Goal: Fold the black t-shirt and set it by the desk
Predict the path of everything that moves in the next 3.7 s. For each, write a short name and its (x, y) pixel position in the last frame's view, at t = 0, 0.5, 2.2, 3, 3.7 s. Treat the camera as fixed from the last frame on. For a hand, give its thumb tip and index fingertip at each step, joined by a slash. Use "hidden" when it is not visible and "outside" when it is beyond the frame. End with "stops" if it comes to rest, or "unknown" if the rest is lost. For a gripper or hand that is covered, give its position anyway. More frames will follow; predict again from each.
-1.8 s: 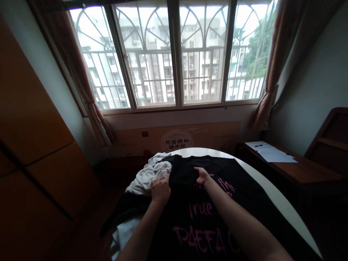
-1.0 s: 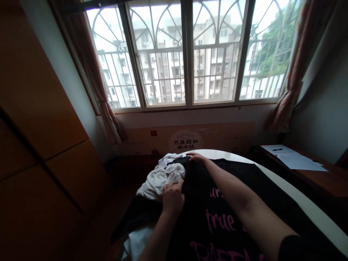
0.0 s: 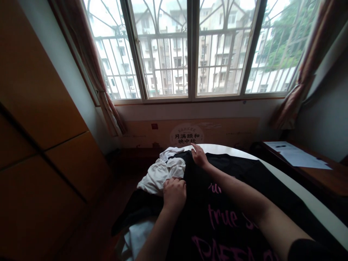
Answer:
black t-shirt with pink lettering: (233, 226) (235, 227) (255, 248) outside outside
left hand: (185, 184)/(186, 186) (194, 193)/(199, 194) (195, 196)/(198, 195) outside outside
right hand: (191, 150)/(189, 145) (197, 186)/(194, 174) (259, 189)/(251, 177) outside outside

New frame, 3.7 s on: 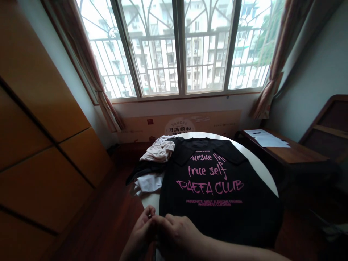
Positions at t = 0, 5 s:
black t-shirt with pink lettering: (211, 181) (221, 170)
left hand: (158, 216)/(152, 218) (195, 134)/(192, 128)
right hand: (156, 254)/(151, 224) (262, 196)/(254, 184)

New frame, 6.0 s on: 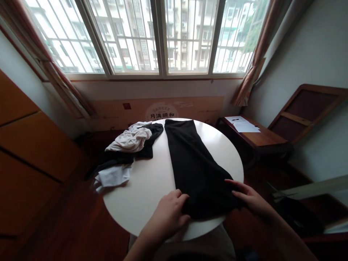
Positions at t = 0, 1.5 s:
black t-shirt with pink lettering: (193, 163) (183, 166)
left hand: (187, 216)/(190, 203) (184, 219)/(189, 211)
right hand: (231, 190)/(224, 180) (220, 176)/(215, 170)

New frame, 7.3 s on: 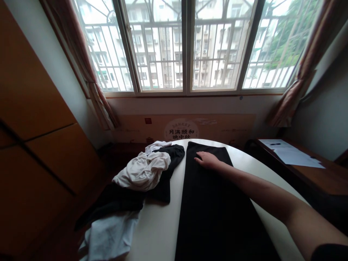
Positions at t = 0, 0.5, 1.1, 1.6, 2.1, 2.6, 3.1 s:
black t-shirt with pink lettering: (215, 203) (214, 202) (214, 208) (214, 208) (210, 208) (209, 208) (212, 212)
right hand: (194, 158)/(196, 152) (188, 151)/(190, 146) (261, 192)/(251, 185) outside outside outside unknown

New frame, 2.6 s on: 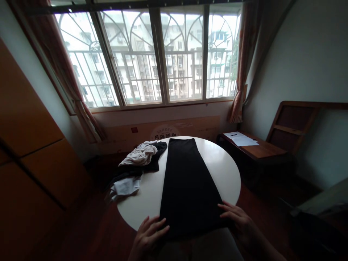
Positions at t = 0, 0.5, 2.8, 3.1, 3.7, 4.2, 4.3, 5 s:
black t-shirt with pink lettering: (186, 178) (187, 178) (190, 205) (191, 193) (187, 179) (186, 176) (187, 177) (183, 167)
right hand: (227, 224)/(219, 220) (224, 220)/(219, 217) (244, 217)/(237, 212) (213, 162)/(211, 161) (196, 152)/(197, 153) (196, 151)/(197, 151) (196, 151)/(197, 149) (188, 171)/(186, 164)

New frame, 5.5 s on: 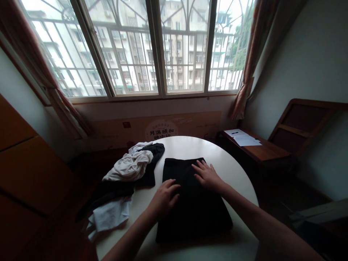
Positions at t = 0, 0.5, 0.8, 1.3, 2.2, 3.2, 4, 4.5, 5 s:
black t-shirt with pink lettering: (190, 196) (190, 196) (190, 196) (190, 195) (199, 182) (215, 155) (215, 153) (217, 156) (217, 157)
left hand: (177, 197)/(181, 188) (177, 184)/(179, 176) (167, 180)/(166, 171) (172, 173)/(169, 159) (175, 169)/(179, 158) (196, 146)/(194, 138) (208, 171)/(208, 170) (211, 175)/(211, 176) (221, 174)/(218, 176)
right hand: (196, 177)/(192, 166) (207, 239)/(183, 214) (207, 231)/(190, 209) (202, 180)/(205, 176) (214, 173)/(206, 160) (225, 149)/(218, 141) (233, 156)/(236, 154) (236, 160)/(234, 156) (232, 155)/(231, 148)

